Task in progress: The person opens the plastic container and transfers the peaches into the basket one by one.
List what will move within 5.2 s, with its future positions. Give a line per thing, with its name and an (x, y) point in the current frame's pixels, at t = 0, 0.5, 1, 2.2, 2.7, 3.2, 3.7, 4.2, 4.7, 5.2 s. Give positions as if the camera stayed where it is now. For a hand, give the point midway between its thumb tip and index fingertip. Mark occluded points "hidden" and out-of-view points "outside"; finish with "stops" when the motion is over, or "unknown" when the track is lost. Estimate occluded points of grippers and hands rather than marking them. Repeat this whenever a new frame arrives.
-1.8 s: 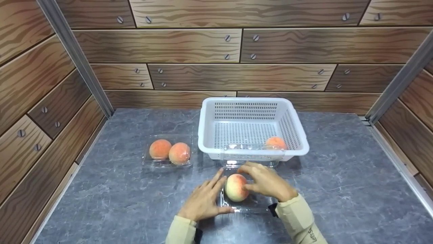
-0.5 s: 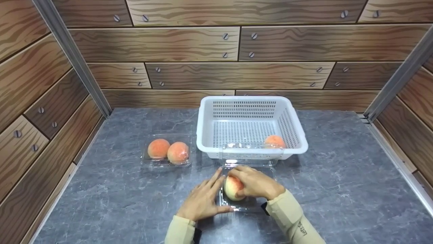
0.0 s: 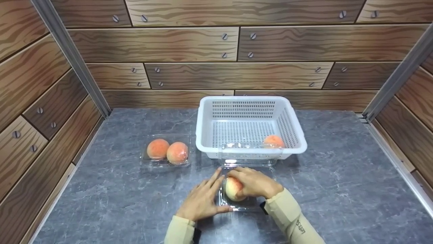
yellow and red peach: (236, 188) (240, 188) (240, 191) (240, 191) (240, 192) (242, 191) (247, 188) (251, 186) (257, 185) (263, 182)
right hand: (238, 188) (241, 190) (240, 191) (241, 190) (242, 193) (244, 195) (248, 192) (252, 191) (259, 190) (265, 188)

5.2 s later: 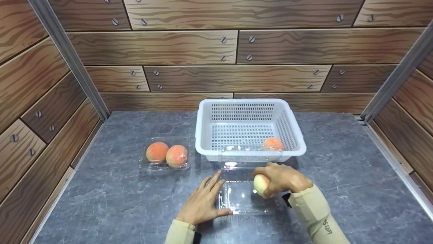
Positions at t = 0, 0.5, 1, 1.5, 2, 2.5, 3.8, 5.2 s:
yellow and red peach: (263, 185) (269, 183) (275, 181) (281, 178) (286, 176) (288, 173) (294, 163) (293, 147)
right hand: (265, 191) (270, 189) (275, 185) (280, 182) (286, 181) (287, 178) (293, 166) (294, 152)

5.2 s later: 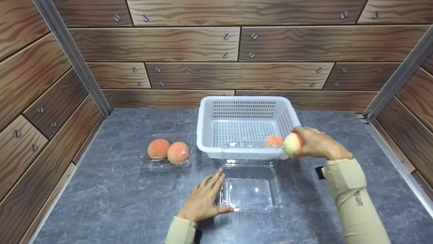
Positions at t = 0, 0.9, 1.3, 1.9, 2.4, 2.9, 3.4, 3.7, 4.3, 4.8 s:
yellow and red peach: (294, 145) (293, 141) (291, 138) (289, 137) (286, 134) (283, 129) (279, 125) (276, 123) stops
right hand: (296, 150) (294, 145) (293, 142) (291, 139) (289, 136) (285, 131) (280, 127) (278, 125) stops

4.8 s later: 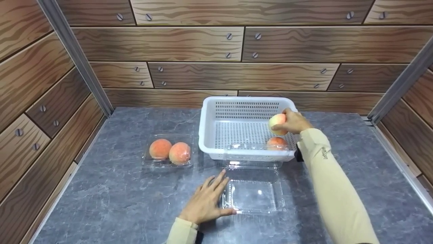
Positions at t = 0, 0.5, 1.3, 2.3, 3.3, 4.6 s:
yellow and red peach: (279, 124) (279, 125) (276, 127) (261, 126) stops
right hand: (281, 126) (282, 127) (278, 128) (278, 124) (284, 128) (292, 147)

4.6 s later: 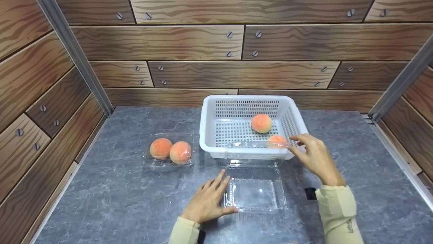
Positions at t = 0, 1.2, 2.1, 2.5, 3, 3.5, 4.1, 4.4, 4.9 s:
clear plastic clamshell container: (254, 180) (254, 180) (254, 180) (255, 180) (256, 179) (264, 180) (294, 181) (312, 182) (336, 179)
right hand: (293, 145) (292, 167) (286, 181) (284, 185) (286, 185) (295, 185) (326, 185) (344, 185) (370, 183)

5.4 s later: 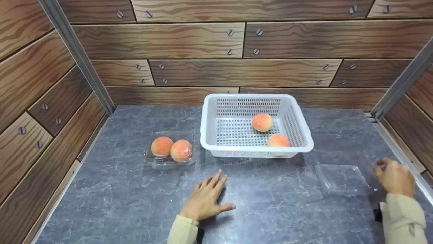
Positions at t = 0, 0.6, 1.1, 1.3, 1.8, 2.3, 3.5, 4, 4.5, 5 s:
clear plastic clamshell container: (343, 165) (340, 163) (339, 160) (338, 154) (338, 147) stops
left hand: (237, 191) (235, 190) (235, 190) (235, 190) (235, 190) (223, 184) (200, 169) (192, 167) (184, 166) (177, 164)
right hand: (379, 167) (356, 176) (352, 177) (352, 170) (354, 163) (355, 160) (310, 147) (277, 147) (250, 153) (223, 165)

